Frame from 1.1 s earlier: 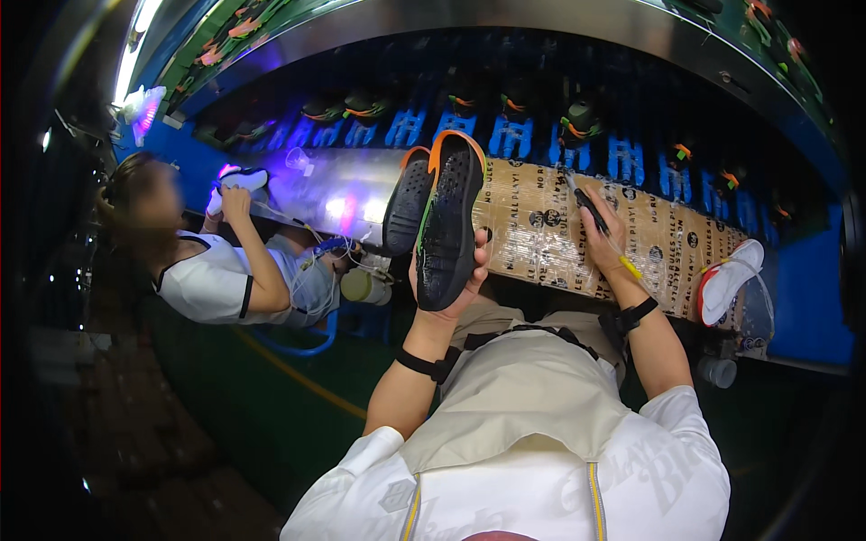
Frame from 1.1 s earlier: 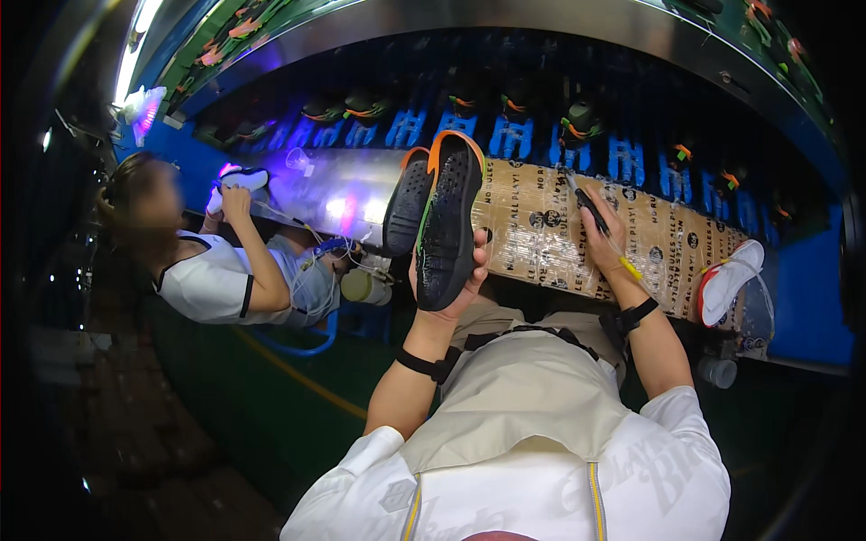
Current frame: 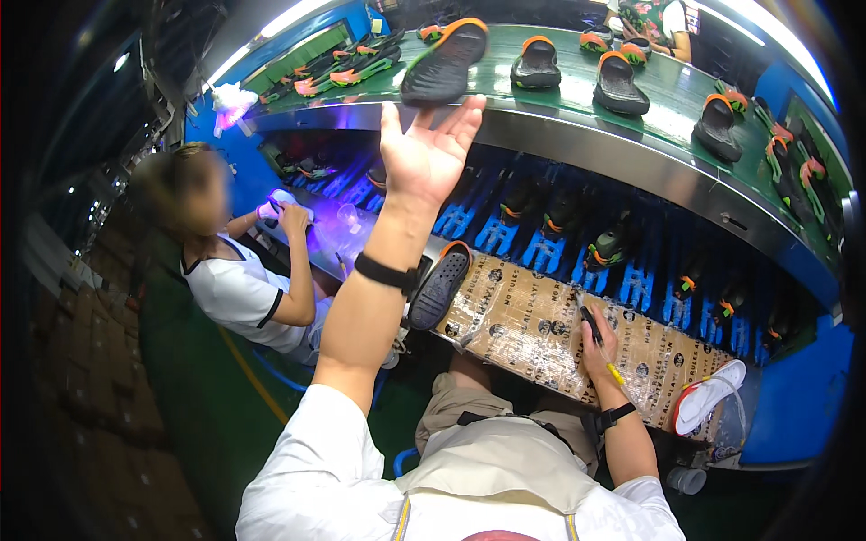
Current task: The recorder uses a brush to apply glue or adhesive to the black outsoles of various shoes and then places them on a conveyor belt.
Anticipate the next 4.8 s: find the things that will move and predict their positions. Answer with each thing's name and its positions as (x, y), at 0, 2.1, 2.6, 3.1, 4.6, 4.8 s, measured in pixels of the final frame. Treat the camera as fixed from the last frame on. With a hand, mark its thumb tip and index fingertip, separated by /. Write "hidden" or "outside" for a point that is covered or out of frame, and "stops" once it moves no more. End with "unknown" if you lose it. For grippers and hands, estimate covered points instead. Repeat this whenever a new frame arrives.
black glue brush with yellow fitting and tube: (593, 326) (581, 329) (580, 328) (581, 331) (529, 366) (545, 340)
black outsole with orange heel and green trim: hidden hidden (338, 75) (396, 183) (493, 339) (498, 343)
right hand: (585, 323)/(594, 305) (574, 332)/(585, 307) (570, 328)/(579, 307) (572, 331)/(577, 315) (518, 368)/(514, 353) (523, 345)/(521, 329)

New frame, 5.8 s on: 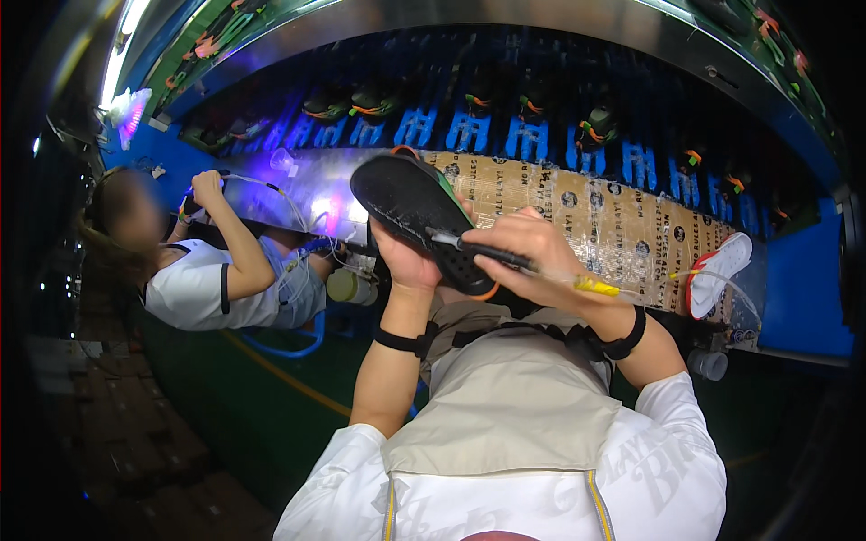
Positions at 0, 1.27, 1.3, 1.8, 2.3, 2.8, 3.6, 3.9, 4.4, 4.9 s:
black glue brush with yellow fitting and tube: (494, 253) (508, 265) (507, 261) (548, 215) (525, 206) (497, 259) (474, 229) (477, 253) (479, 255) (490, 274)
black outsole with orange heel and green trim: (422, 223) (499, 181) (500, 182) (409, 171) (467, 235) (463, 217) (455, 224) (447, 216) (419, 205) (395, 178)
left hand: (368, 204)/(436, 176) (493, 117)/(505, 165) (499, 121)/(506, 168) (339, 159)/(401, 135) (437, 240)/(483, 233) (439, 235)/(473, 217) (421, 231)/(466, 211) (408, 233)/(461, 208) (387, 228)/(431, 202) (354, 203)/(433, 175)
right hand: (483, 260)/(469, 240) (507, 269)/(474, 253) (510, 274)/(474, 257) (531, 228)/(519, 209) (504, 211)/(500, 205) (478, 257)/(476, 241) (461, 226)/(444, 208) (459, 252)/(442, 230) (463, 273)/(438, 254) (478, 297)/(453, 275)

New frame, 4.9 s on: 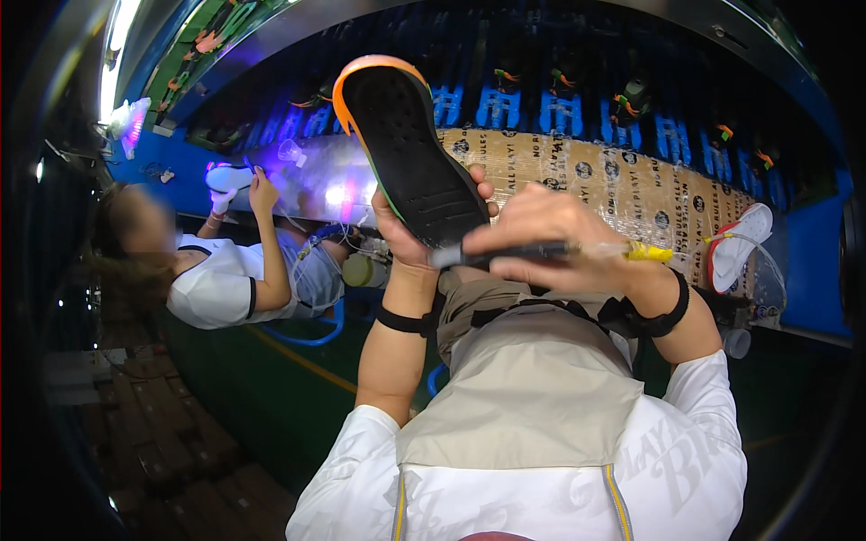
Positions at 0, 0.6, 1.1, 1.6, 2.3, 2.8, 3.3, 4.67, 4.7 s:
black glue brush with yellow fitting and tube: (514, 250) (528, 243) (536, 242) (565, 151) (542, 236) (553, 194) (562, 215) (563, 170) (563, 169)
black outsole with orange heel and green trim: (409, 156) (479, 135) (506, 156) (500, 183) (475, 185) (475, 182) (460, 178) (481, 198) (477, 199)
left hand: (368, 184)/(448, 150) (412, 138)/(483, 135) (456, 139)/(493, 145) (462, 182)/(521, 182) (440, 191)/(483, 173) (455, 205)/(472, 172) (450, 206)/(452, 170) (442, 212)/(480, 195) (437, 211)/(480, 194)
right hand: (502, 275)/(475, 253) (518, 267)/(489, 240) (528, 269)/(500, 251) (547, 150)/(542, 121) (524, 249)/(512, 228) (534, 196)/(525, 189) (543, 221)/(537, 215) (548, 169)/(540, 162) (550, 168)/(542, 160)

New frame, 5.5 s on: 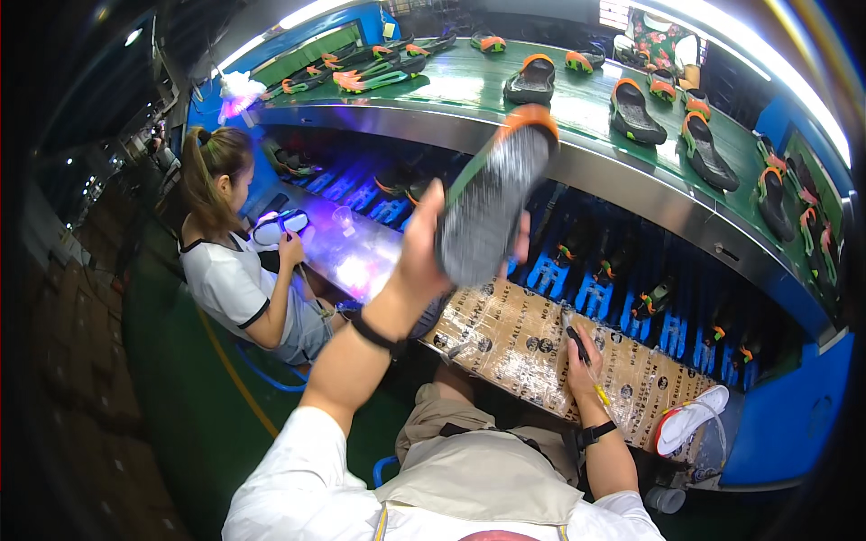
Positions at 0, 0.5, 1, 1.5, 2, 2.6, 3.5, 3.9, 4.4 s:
black glue brush with yellow fitting and tube: (579, 345) (576, 343) (573, 348) (571, 347) (567, 350) (569, 345) (510, 364) (527, 329) (495, 359)
black outsole with orange heel and green trim: (494, 197) (461, 75) (461, 75) (461, 75) (461, 75) (461, 75) hidden hidden hidden
black outsole with orange heel and green trim: (379, 74) (379, 74) (379, 74) (373, 73) (366, 91) (458, 308) (482, 343) (486, 351) (479, 348)
left hand: (433, 176)/(514, 185) (455, 124)/(462, 127) (418, 86)/(413, 98) (350, 83)/(350, 81) (355, 93)/(330, 103) (445, 305)/(458, 299) (450, 319)/(492, 317) (450, 321)/(493, 316) (443, 320)/(483, 314)
right hand: (571, 342)/(578, 325) (569, 342)/(577, 324) (567, 347)/(575, 328) (565, 348)/(573, 330) (557, 346)/(564, 329) (559, 342)/(556, 335) (496, 364)/(495, 348) (509, 328)/(512, 312) (484, 359)/(477, 341)

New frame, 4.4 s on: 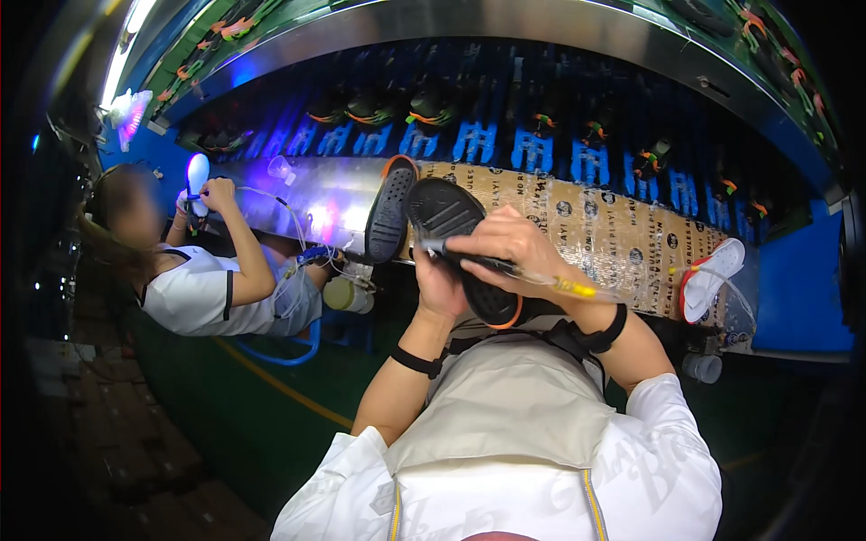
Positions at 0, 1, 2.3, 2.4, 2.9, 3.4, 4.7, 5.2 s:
black glue brush with yellow fitting and tube: (484, 260) (493, 274) (549, 224) (563, 214) (534, 207) (509, 274) (475, 283) (486, 296)
black outsole with orange heel and green trim: (463, 252) (396, 203) (420, 170) (432, 212) (480, 252) (473, 230) (435, 213) (410, 198)
left hand: (414, 232)/(457, 210) (329, 197)/(415, 161) (360, 159)/(415, 140) (351, 198)/(416, 182) (452, 256)/(496, 247) (445, 234)/(479, 221) (408, 233)/(447, 213) (379, 210)/(440, 189)
right hand: (472, 263)/(457, 245) (478, 293)/(460, 274) (534, 234)/(520, 216) (543, 222)/(534, 209) (508, 206)/(507, 205) (490, 280)/(487, 269) (465, 289)/(447, 274) (471, 307)/(452, 292)

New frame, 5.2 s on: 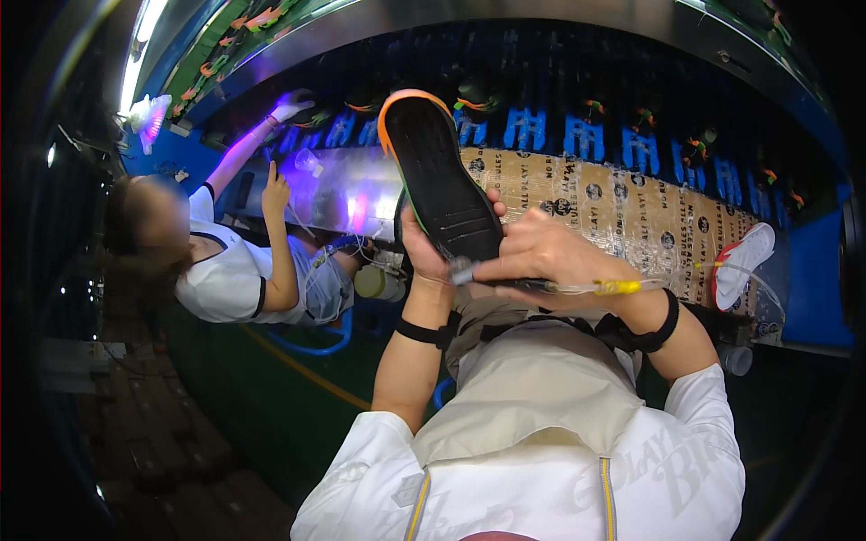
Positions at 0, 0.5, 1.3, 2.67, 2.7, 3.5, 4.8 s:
black glue brush with yellow fitting and tube: (517, 281) (537, 261) (558, 260) (567, 193) (565, 194) (577, 222) (599, 208)
black outsole with orange heel and green trim: (438, 183) (464, 155) (513, 181) (503, 200) (502, 201) (480, 189) outside
left hand: (408, 196)/(469, 173) (402, 162)/(478, 147) (473, 165)/(505, 172) (475, 220)/(499, 199) (475, 219)/(498, 199) (473, 216)/(469, 184) (312, 7)/(336, 7)
right hand: (502, 293)/(483, 277) (523, 271)/(503, 251) (541, 272)/(518, 253) (549, 191)/(543, 182) (548, 192)/(542, 181) (561, 222)/(557, 221) (590, 204)/(591, 184)

